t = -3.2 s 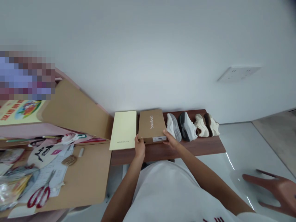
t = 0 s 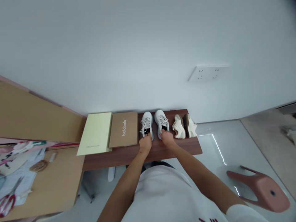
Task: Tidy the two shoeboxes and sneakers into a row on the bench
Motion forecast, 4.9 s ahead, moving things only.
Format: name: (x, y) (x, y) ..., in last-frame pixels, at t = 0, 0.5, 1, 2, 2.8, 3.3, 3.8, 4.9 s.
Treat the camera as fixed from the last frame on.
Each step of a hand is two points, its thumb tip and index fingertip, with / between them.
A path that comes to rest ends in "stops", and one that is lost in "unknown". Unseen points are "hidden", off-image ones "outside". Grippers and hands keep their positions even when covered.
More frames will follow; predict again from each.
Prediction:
small cream sneaker: (179, 127) (179, 127) (179, 127) (179, 127) (176, 122) stops
small cream sneaker: (191, 126) (191, 126) (191, 126) (190, 123) (186, 121) stops
left hand: (151, 139)/(150, 136) (151, 138)/(151, 136) (151, 138)/(150, 136) (171, 138)/(170, 132) (179, 134)/(179, 131) (178, 132)/(177, 131) (181, 132)/(179, 126) (176, 139)/(173, 132)
right hand: (160, 134)/(162, 134) (158, 134)/(159, 134) (160, 136)/(159, 135) (186, 130)/(187, 126) (190, 132)/(188, 127) (185, 130)/(184, 127) (186, 130)/(184, 125) (187, 132)/(190, 127)

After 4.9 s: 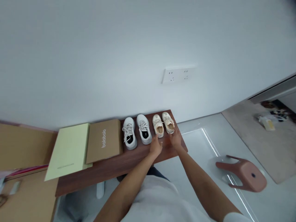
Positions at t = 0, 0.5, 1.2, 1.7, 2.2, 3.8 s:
white sneaker with gray sole: (129, 133) (129, 133) (129, 133) (129, 132) (137, 136) (136, 140)
white sneaker with gray sole: (144, 128) (144, 128) (144, 128) (144, 129) (152, 133) (151, 137)
left hand: (161, 143)/(157, 135) (161, 131)/(161, 130) (162, 133)/(162, 133) (135, 146)/(131, 143) (133, 144)/(134, 146) (103, 175)/(104, 163)
right hand: (171, 134)/(173, 128) (175, 127)/(177, 128) (175, 130)/(175, 131) (147, 143)/(149, 137) (157, 141)/(158, 142) unknown

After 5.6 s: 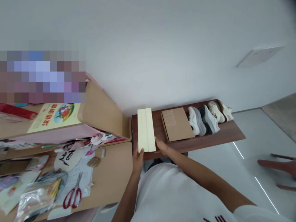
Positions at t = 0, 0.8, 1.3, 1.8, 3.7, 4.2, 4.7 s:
left hand: (142, 148)/(140, 144) (139, 146)/(137, 145) (138, 144)/(138, 143) (137, 143)/(138, 143) unknown

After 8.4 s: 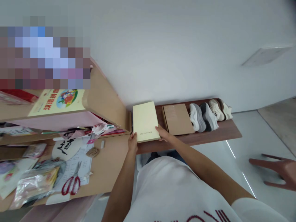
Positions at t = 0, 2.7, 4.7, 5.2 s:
brown balabala shoebox: (178, 120) (177, 117) (176, 112) (178, 112)
left hand: (136, 133)/(135, 131) (164, 126)/(164, 124) (166, 123)/(170, 123) (166, 125)/(166, 124)
right hand: (155, 126)/(154, 124) (185, 124)/(187, 118) (186, 118)/(182, 116) (193, 117)/(190, 114)

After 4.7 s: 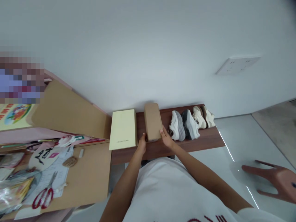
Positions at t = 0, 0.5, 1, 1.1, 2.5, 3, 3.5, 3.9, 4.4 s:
white sneaker with gray sole: (177, 126) (177, 126) (177, 126) (177, 126) (177, 126) (177, 126) (176, 125) (173, 121) (170, 118)
white sneaker with gray sole: (190, 125) (190, 125) (190, 125) (190, 125) (190, 125) (190, 125) (188, 124) (186, 121) (183, 117)
left hand: (144, 133)/(149, 133) (145, 134)/(147, 133) (142, 136)/(141, 135) (142, 136)/(140, 134) (144, 138)/(138, 133) (167, 140)/(165, 132) (173, 139)/(173, 135) (173, 136)/(173, 132) (173, 132)/(173, 130)
right hand: (160, 129)/(161, 125) (169, 127)/(169, 123) (163, 129)/(165, 125) (163, 130)/(165, 126) (156, 134)/(158, 126) (177, 131)/(175, 129) (194, 135)/(193, 134) (189, 131)/(189, 128) (184, 128)/(184, 127)

